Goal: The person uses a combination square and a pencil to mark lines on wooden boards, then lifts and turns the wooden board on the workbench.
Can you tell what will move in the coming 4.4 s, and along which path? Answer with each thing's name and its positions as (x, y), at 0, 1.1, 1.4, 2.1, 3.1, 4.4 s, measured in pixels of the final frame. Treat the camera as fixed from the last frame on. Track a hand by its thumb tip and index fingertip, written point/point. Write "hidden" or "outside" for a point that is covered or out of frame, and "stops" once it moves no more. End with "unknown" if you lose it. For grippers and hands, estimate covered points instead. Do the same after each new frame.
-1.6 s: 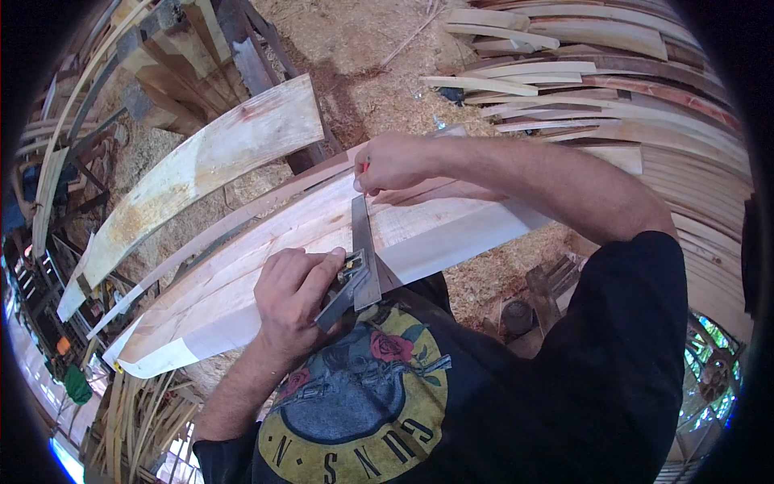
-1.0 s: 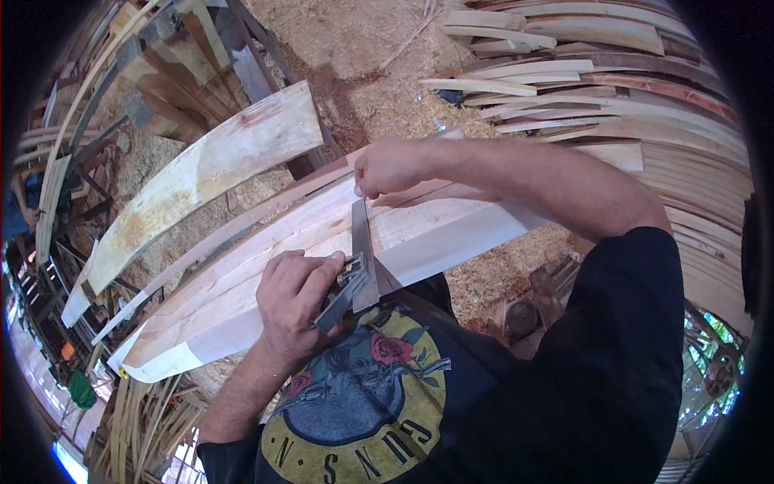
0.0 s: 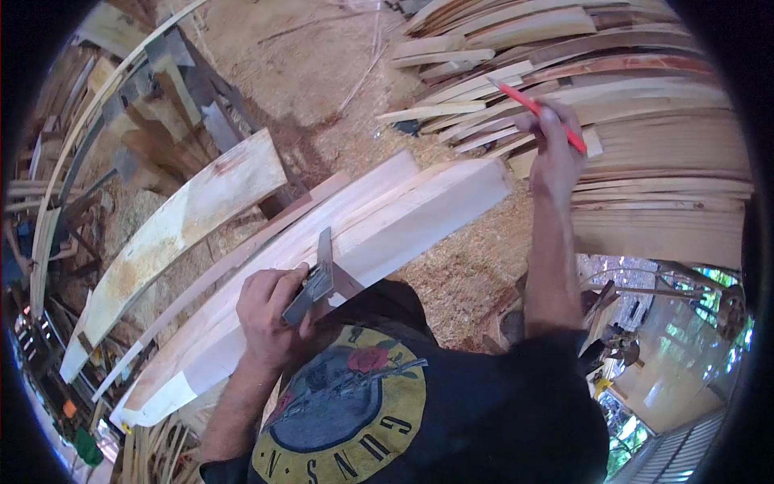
metal combination square: (322, 276) (411, 216) (469, 183) (487, 175) stops
red carpenter pencil: (541, 115) (549, 147) (537, 133) (523, 129) (458, 133) (459, 130)
left hand: (310, 299)/(303, 269) (393, 237)/(402, 200) (446, 197)/(454, 166) (469, 188)/(474, 159) (479, 187)/(470, 160) (472, 195)/(471, 159)
right hand: (545, 110)/(538, 100) (550, 143)/(546, 135) (538, 129)/(531, 123) (523, 125)/(515, 121) (456, 136)/(451, 136) (457, 132)/(454, 135)

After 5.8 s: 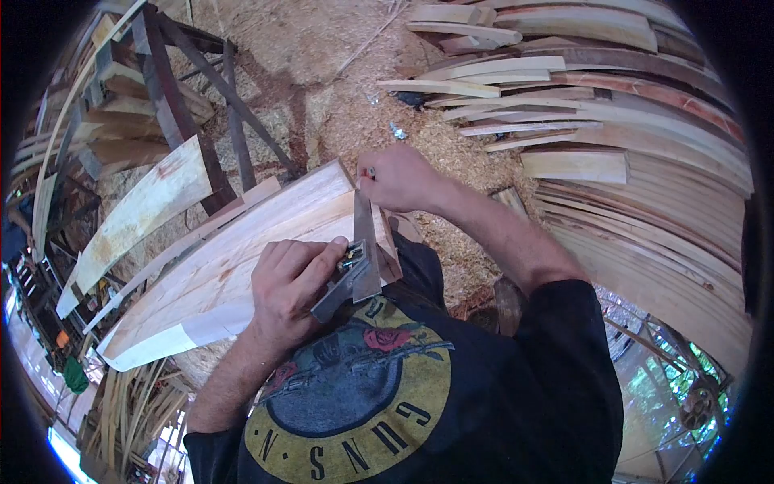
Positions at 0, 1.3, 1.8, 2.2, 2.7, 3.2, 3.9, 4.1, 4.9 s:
metal combination square: (360, 264) (361, 264) (362, 263) (362, 263) (360, 262) (333, 247) (157, 328) (143, 348) (125, 214)
red carpenter pencil: (366, 174) (363, 169) (363, 168) (364, 158) (455, 86) (482, 208) outside outside (477, 398)
left hand: (334, 281)/(342, 242) (331, 278)/(342, 243) (332, 278)/(342, 242) (332, 282)/(342, 244) (332, 283)/(343, 246) (336, 272)/(349, 256) (158, 370)/(157, 345) (143, 387)/(139, 362) (104, 235)/(113, 233)
right hand: (365, 181)/(370, 177) (359, 174)/(366, 172) (358, 174)/(367, 170) (357, 172)/(364, 169) (444, 66)/(443, 84) (484, 196)/(476, 204) outside outside (462, 393)/(452, 360)

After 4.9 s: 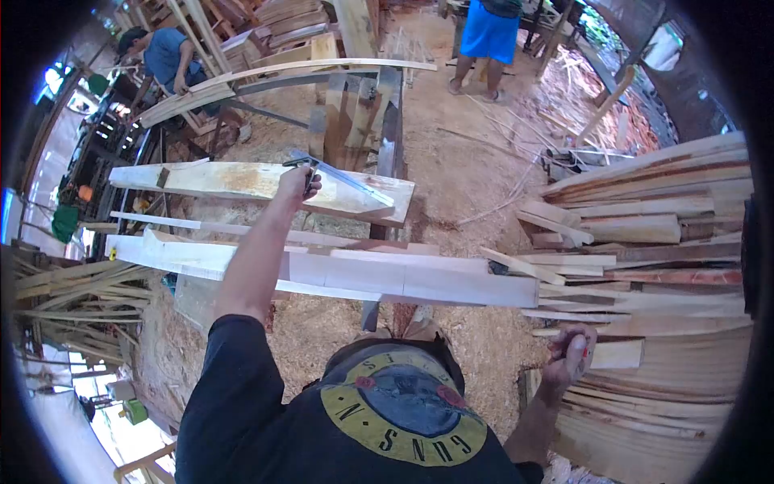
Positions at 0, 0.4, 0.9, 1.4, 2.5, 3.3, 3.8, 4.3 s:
metal combination square: (333, 173) (334, 180) (344, 186) (334, 185) stops
red carpenter pencil: (584, 355) (586, 317) hidden hidden hidden (546, 321) (554, 305) (568, 258)
pair of thick pale wooden boards: (351, 277) (351, 277) (351, 277) (312, 270) (288, 273) (356, 301) (362, 299) (359, 282)
left hand: (307, 164)/(315, 171) (311, 172)/(314, 184) (313, 183)/(302, 184) (153, 205)/(147, 216) (187, 267)/(174, 242) (156, 224)/(162, 231) (152, 226)/(158, 235) (153, 226)/(155, 233)
right hand: (582, 338)/(571, 331) (580, 301)/(574, 302) (545, 286)/(531, 294) (543, 275)/(533, 286) (487, 236)/(487, 249) (531, 270)/(529, 282) (512, 282)/(510, 294) (562, 256)/(565, 272)

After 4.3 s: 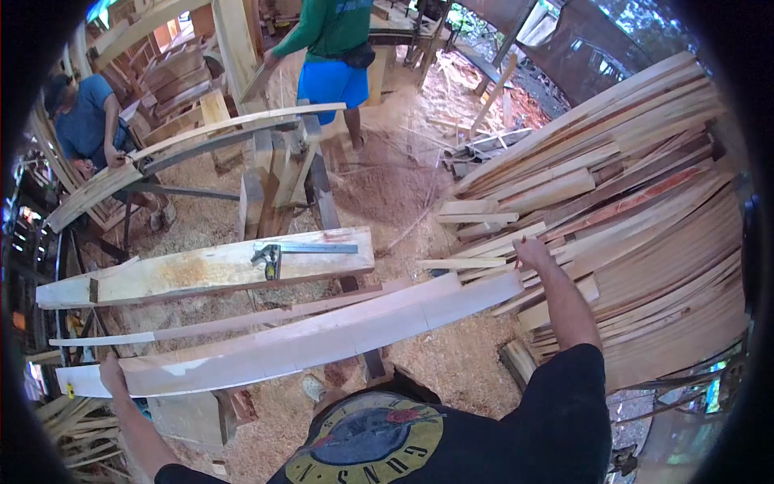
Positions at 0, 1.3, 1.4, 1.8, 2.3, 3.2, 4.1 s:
pair of thick pale wooden boards: (321, 336) (285, 372) (289, 376) (292, 379) (315, 384) (340, 381) (328, 316)
left hand: (111, 353)/(113, 360) (118, 376)/(122, 380) (125, 372)/(128, 378) (139, 371)/(139, 382) (142, 365)/(144, 380) (145, 364)/(150, 376) (101, 358)/(108, 343)
right hand: (518, 243)/(522, 254) (482, 288)/(483, 297) (487, 289)/(487, 295) (483, 298)/(483, 308) (490, 287)/(492, 298) (483, 285)/(480, 297) (518, 259)/(505, 246)

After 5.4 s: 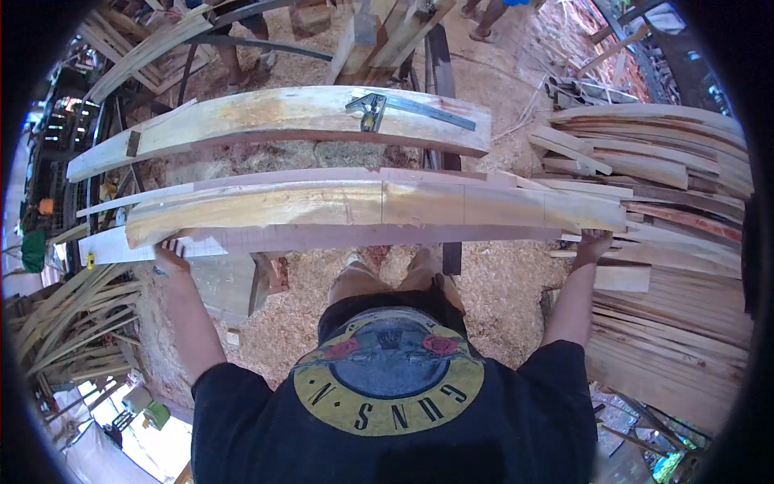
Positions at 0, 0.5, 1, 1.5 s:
pair of thick pale wooden boards: (375, 212) (441, 189) stops
left hand: (153, 239)/(161, 235) (274, 177)/(288, 177) (378, 108)/(343, 109) (387, 121)/(364, 120)
right hand: (608, 228)/(604, 220) (505, 313)/(500, 316) (493, 314)/(495, 312) (505, 312)/(504, 311)

